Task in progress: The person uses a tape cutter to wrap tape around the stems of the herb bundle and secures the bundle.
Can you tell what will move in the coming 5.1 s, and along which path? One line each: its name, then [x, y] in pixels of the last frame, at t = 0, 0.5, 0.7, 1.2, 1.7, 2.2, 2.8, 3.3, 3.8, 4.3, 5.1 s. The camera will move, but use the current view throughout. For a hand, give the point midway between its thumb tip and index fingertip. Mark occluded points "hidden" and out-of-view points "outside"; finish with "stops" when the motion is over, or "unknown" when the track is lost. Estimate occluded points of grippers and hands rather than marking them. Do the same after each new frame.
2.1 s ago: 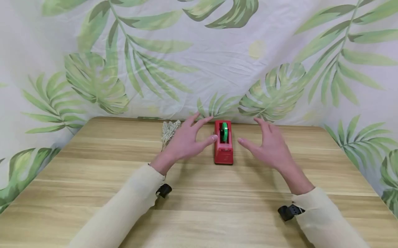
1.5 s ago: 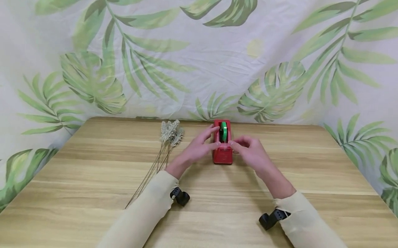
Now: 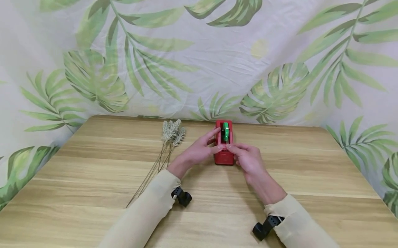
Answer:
clear tape strip: [227, 144] [227, 144] [227, 144] [227, 145] [228, 145] [228, 148] [229, 148] [229, 150] [229, 151] stops
right hand: [220, 145] [220, 146] [219, 146] [219, 148] [219, 151] [221, 154] [222, 154] [222, 156] [222, 159] [222, 160] [222, 163]

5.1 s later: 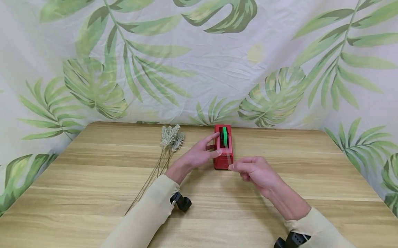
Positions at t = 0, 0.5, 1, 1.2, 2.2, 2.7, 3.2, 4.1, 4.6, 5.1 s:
clear tape strip: [228, 158] [228, 158] [228, 159] [228, 160] [227, 161] [227, 163] [227, 164] stops
right hand: [222, 167] [222, 168] [221, 169] [221, 170] [222, 176] [222, 177] [223, 180] [225, 187] [226, 188] [225, 184]

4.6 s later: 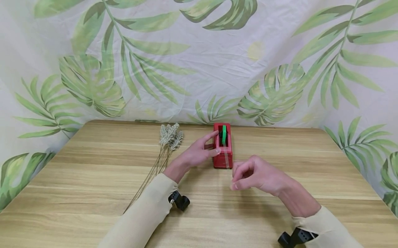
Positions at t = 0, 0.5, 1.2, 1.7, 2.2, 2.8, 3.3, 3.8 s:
dried herb bundle: [164, 154] [164, 154] [164, 154] [164, 154] [165, 152] [161, 150] [159, 146] [163, 146]
clear tape strip: [228, 166] [227, 164] [228, 161] [229, 162] [230, 161] [230, 161] [231, 160] [231, 158]
right hand: [225, 187] [224, 183] [224, 179] [225, 179] [227, 178] [227, 178] [229, 177] [231, 174]

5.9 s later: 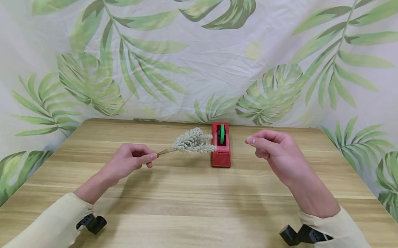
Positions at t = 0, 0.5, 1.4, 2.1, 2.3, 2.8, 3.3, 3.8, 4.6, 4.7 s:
dried herb bundle: [173, 149] [198, 163] [241, 159] [243, 156] [241, 154] [242, 161] [257, 159] [248, 159] [249, 165] [250, 165]
clear tape strip: [235, 141] [230, 130] [227, 131] [226, 137] [227, 139] [228, 143] [227, 151] [227, 156] stops
left hand: [150, 157] [172, 166] [215, 163] [216, 162] [214, 162] [216, 164] [214, 164] [213, 165] [217, 169] [217, 169]
right hand: [241, 140] [229, 128] [224, 130] [222, 137] [223, 139] [224, 145] [221, 161] [220, 171] stops

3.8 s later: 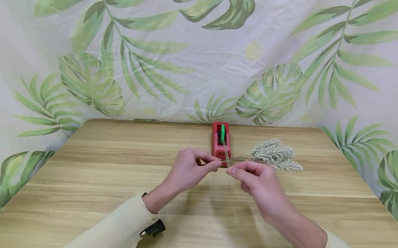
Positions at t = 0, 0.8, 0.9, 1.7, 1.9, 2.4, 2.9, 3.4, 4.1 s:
dried herb bundle: [248, 158] [249, 164] [250, 164] [251, 164] [250, 164] [249, 167] [249, 164] [245, 165] [243, 171]
right hand: [220, 170] [221, 171] [221, 169] [223, 167] [224, 169] [223, 166] [221, 172] [231, 159] [227, 171]

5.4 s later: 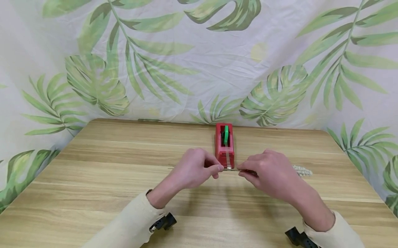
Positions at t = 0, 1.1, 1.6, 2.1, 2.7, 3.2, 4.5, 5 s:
right hand: [230, 172] [226, 164] [229, 174] [229, 173] stops

